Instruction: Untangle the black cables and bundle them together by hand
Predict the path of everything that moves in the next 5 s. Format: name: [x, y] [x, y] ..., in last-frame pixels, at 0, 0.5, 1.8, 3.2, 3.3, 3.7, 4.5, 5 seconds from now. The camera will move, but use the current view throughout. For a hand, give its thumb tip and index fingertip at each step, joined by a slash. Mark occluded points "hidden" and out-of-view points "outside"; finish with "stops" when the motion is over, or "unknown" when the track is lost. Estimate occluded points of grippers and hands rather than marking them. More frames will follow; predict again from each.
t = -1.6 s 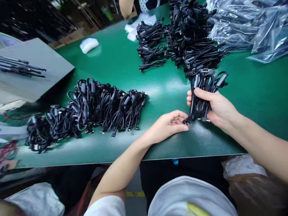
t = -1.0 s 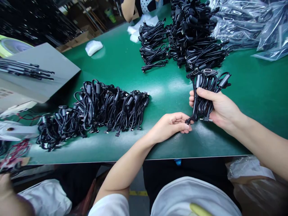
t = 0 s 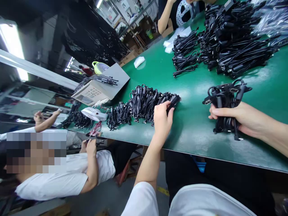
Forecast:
bunch of coiled black cables: [226, 107] [221, 108] [221, 115] [224, 104] [226, 100] [228, 100] [233, 97] [229, 101]
coiled black cable: [172, 103] [197, 104] [194, 109] [209, 109] [213, 104] [214, 103] hidden hidden
left hand: [173, 109]/[171, 104] [203, 105]/[194, 101] [192, 103]/[189, 99] [206, 115]/[204, 103] [210, 125]/[210, 113] [211, 126]/[211, 116] [164, 98]/[159, 96] [176, 107]/[174, 96]
right hand: [210, 110]/[213, 111] [205, 115]/[206, 111] [204, 122]/[204, 117] [209, 106]/[211, 102] [213, 103]/[215, 99] [215, 103]/[216, 100] [218, 96]/[220, 93] [215, 103]/[214, 101]

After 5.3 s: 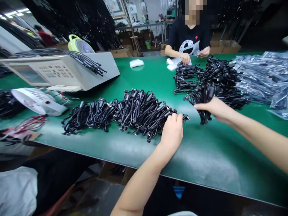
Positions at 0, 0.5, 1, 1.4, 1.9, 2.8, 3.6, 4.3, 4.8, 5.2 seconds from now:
bunch of coiled black cables: [202, 101] [186, 83] [187, 87] stops
coiled black cable: [180, 119] [182, 125] [199, 137] [207, 138] [204, 137] [210, 143] [208, 146] [208, 140] stops
left hand: [179, 124]/[182, 117] [181, 116]/[184, 113] [199, 127]/[201, 122] [209, 134]/[197, 130] [203, 133]/[194, 126] [209, 138]/[199, 130] [211, 146]/[209, 137] [209, 140]/[210, 132] [212, 149]/[213, 139] [219, 154]/[213, 137]
right hand: [193, 105]/[194, 100] [179, 82]/[186, 73] [199, 147]/[194, 146] [205, 145]/[211, 150] [201, 143]/[206, 152] [205, 141]/[204, 149] [200, 149]/[202, 147] [200, 146]/[205, 141] [201, 146]/[201, 142] [204, 144]/[207, 143]

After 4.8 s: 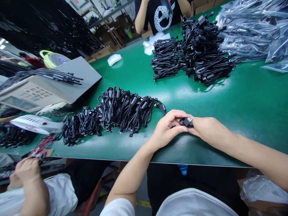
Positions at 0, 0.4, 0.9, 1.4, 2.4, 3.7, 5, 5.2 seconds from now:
coiled black cable: [188, 123] [186, 123] [197, 130] [210, 104] [215, 107] [202, 115] [196, 125] [196, 124]
coiled black cable: [160, 107] [160, 107] [160, 107] [160, 107] [160, 107] [187, 113] [184, 123] [183, 123]
left hand: [187, 130]/[188, 118] [191, 133]/[189, 116] [182, 122]/[189, 109] [202, 139]/[200, 128] [192, 127]/[195, 132] [185, 121]/[182, 121] [176, 115]/[176, 107] [176, 115]/[177, 106]
right hand: [184, 128]/[185, 124] [187, 125]/[191, 123] [183, 123]/[187, 130] [209, 90]/[203, 95] [207, 101]/[204, 110] [187, 113]/[179, 112] [181, 124]/[181, 127] [181, 124]/[180, 126]

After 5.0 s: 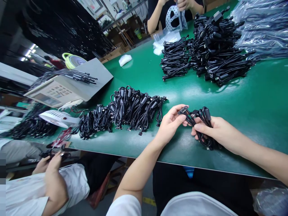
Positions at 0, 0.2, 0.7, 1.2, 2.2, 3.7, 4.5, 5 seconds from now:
coiled black cable: [208, 127] [208, 127] [208, 127] [225, 109] [229, 110] [223, 116] [219, 117] [220, 113]
coiled black cable: [194, 124] [194, 124] [194, 123] [210, 111] [215, 116] hidden hidden hidden
coiled black cable: hidden hidden hidden hidden hidden [195, 116] [202, 126] [205, 119]
left hand: [186, 116]/[187, 107] [187, 116]/[188, 107] [188, 117]/[190, 108] [204, 137]/[201, 127] [199, 132]/[199, 131] [188, 104]/[186, 108] [196, 113]/[191, 114] [194, 110]/[189, 109]
right hand: [192, 126]/[191, 129] [191, 125]/[190, 127] [191, 125]/[189, 126] [208, 103]/[207, 101] [208, 118]/[204, 115] [198, 121]/[197, 121] [197, 124]/[199, 120] [198, 120]/[199, 118]

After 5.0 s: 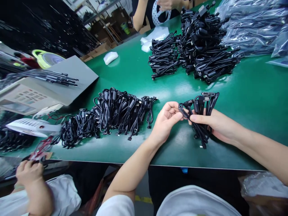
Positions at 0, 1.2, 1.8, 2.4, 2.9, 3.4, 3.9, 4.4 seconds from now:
coiled black cable: [208, 114] [224, 102] [209, 111] [204, 119] [203, 120] [201, 122] [207, 119] [208, 110]
coiled black cable: hidden hidden hidden [160, 122] [182, 119] [182, 120] [185, 122] [179, 143]
left hand: [183, 113]/[178, 111] [169, 114]/[165, 107] [168, 114]/[165, 105] [162, 121]/[160, 116] [176, 109]/[172, 107] [176, 108]/[174, 105] [177, 112]/[178, 103] [176, 118]/[177, 110]
right hand: [187, 122]/[188, 120] [200, 112]/[200, 106] [192, 114]/[195, 116] [187, 124]/[185, 120] [187, 125]/[191, 125] [186, 122]/[187, 123] [186, 126]/[190, 121] [187, 111]/[197, 117]

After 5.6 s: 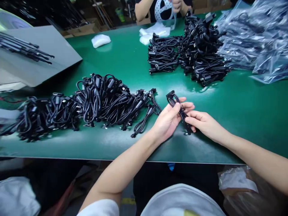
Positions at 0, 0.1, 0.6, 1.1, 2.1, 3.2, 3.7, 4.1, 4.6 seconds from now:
coiled black cable: [181, 112] [174, 111] [169, 111] [169, 109] [190, 119] [188, 117] [192, 112] [193, 119] [191, 118]
left hand: [178, 100]/[183, 99] [172, 96]/[177, 97] [164, 95]/[174, 102] [163, 97]/[172, 104] [189, 109]/[201, 120] [188, 109]/[197, 122] [192, 117]/[192, 121] [189, 123]/[185, 124] [188, 122]/[184, 125]
right hand: [183, 120]/[187, 124] [181, 126]/[182, 125] [171, 134]/[178, 138] [174, 127]/[180, 135] [194, 102]/[197, 113] [196, 100]/[196, 111] [198, 116]/[193, 112] [194, 121]/[196, 122] [190, 119]/[192, 121]

